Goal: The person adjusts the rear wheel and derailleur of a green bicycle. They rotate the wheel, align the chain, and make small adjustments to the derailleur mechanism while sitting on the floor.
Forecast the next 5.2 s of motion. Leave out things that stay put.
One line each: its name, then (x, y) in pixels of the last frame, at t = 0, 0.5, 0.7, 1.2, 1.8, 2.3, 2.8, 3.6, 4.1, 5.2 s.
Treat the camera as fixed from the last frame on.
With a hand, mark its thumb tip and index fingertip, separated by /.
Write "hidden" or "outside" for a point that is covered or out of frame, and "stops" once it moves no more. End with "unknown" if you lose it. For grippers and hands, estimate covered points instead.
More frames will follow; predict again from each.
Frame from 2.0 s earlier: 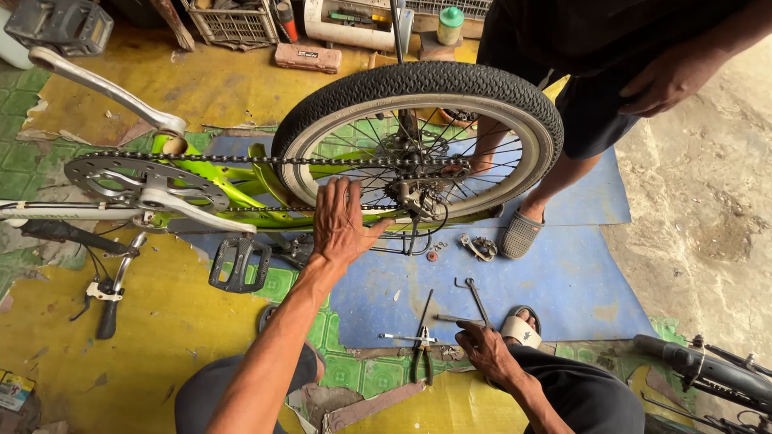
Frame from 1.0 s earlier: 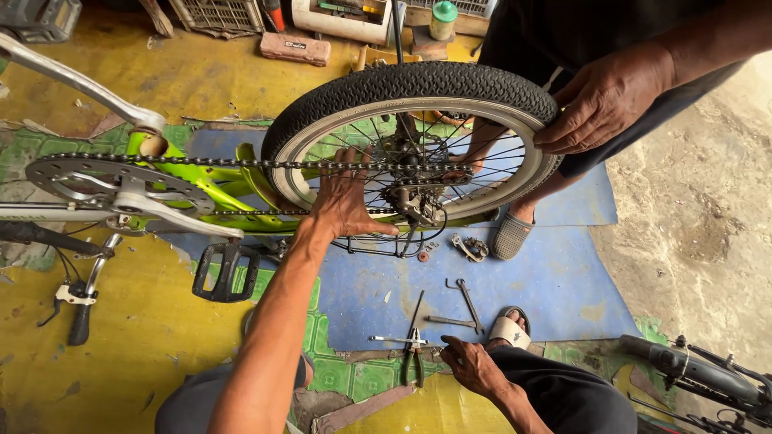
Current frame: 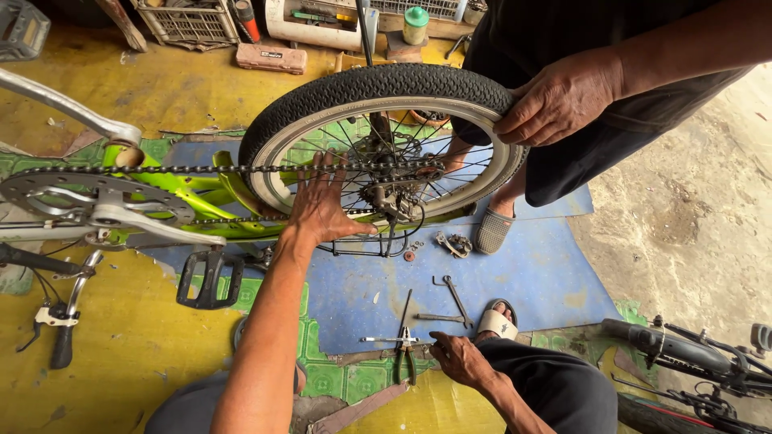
left hand: (375, 234)/(344, 154) (365, 223)/(347, 196) (350, 220)/(344, 211) (349, 220)/(342, 211) (350, 221)/(342, 211) (349, 220)/(343, 212) (349, 220)/(343, 211) (345, 220)/(340, 211) (344, 220)/(336, 210) (380, 226)/(334, 219)
right hand: (433, 349)/(433, 336) (471, 348)/(451, 337) (454, 352)/(442, 342) (442, 355)/(441, 341) (439, 356)/(438, 343) (440, 355)/(439, 341) (439, 355)/(437, 342) (433, 355)/(432, 341) stops

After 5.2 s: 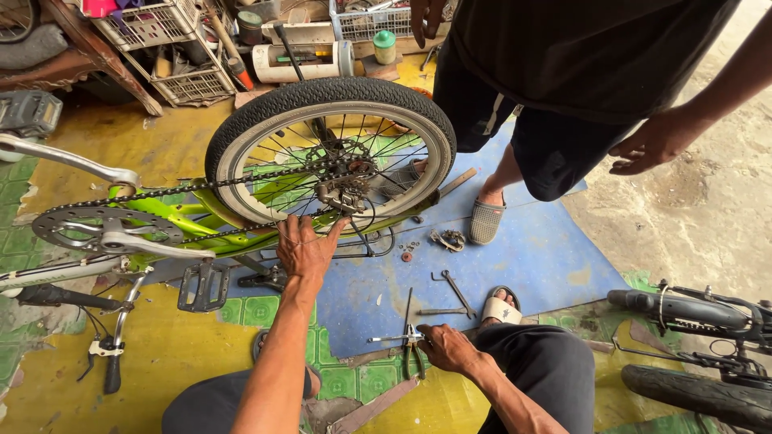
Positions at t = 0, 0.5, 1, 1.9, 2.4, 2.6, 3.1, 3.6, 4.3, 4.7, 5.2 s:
right hand: (419, 341)/(418, 332) (418, 342)/(420, 338) (369, 283)/(373, 238) (348, 261)/(360, 219) (349, 252)/(364, 212) (359, 251)/(366, 214) (362, 249)/(366, 213) (364, 245)/(365, 216) stops

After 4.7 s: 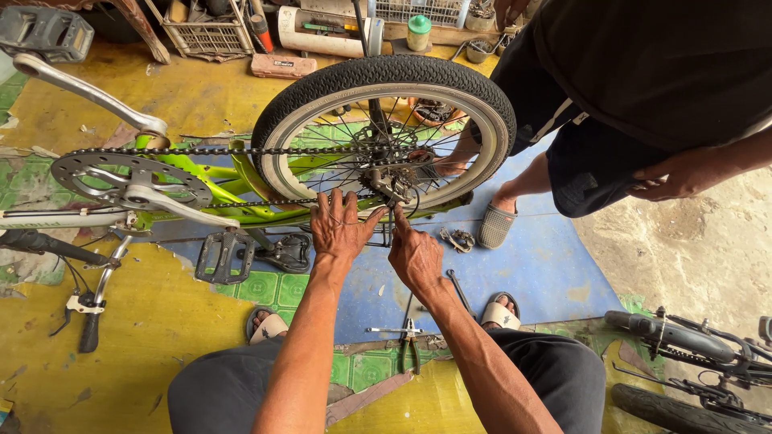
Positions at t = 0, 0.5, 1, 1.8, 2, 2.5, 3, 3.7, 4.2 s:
left hand: (384, 213)/(350, 198) (384, 214)/(351, 198) (384, 213)/(350, 197) (385, 213)/(353, 196) (385, 214)/(352, 198) (384, 214)/(352, 199) (384, 214)/(351, 198) (350, 213)/(341, 203) (328, 208)/(334, 212)
right hand: (398, 231)/(401, 203) (400, 234)/(402, 203) (402, 233)/(400, 203) (402, 232)/(400, 204) (402, 233)/(401, 205) (401, 232)/(400, 206) (403, 233)/(400, 207) (398, 239)/(401, 204) (428, 296)/(426, 274)

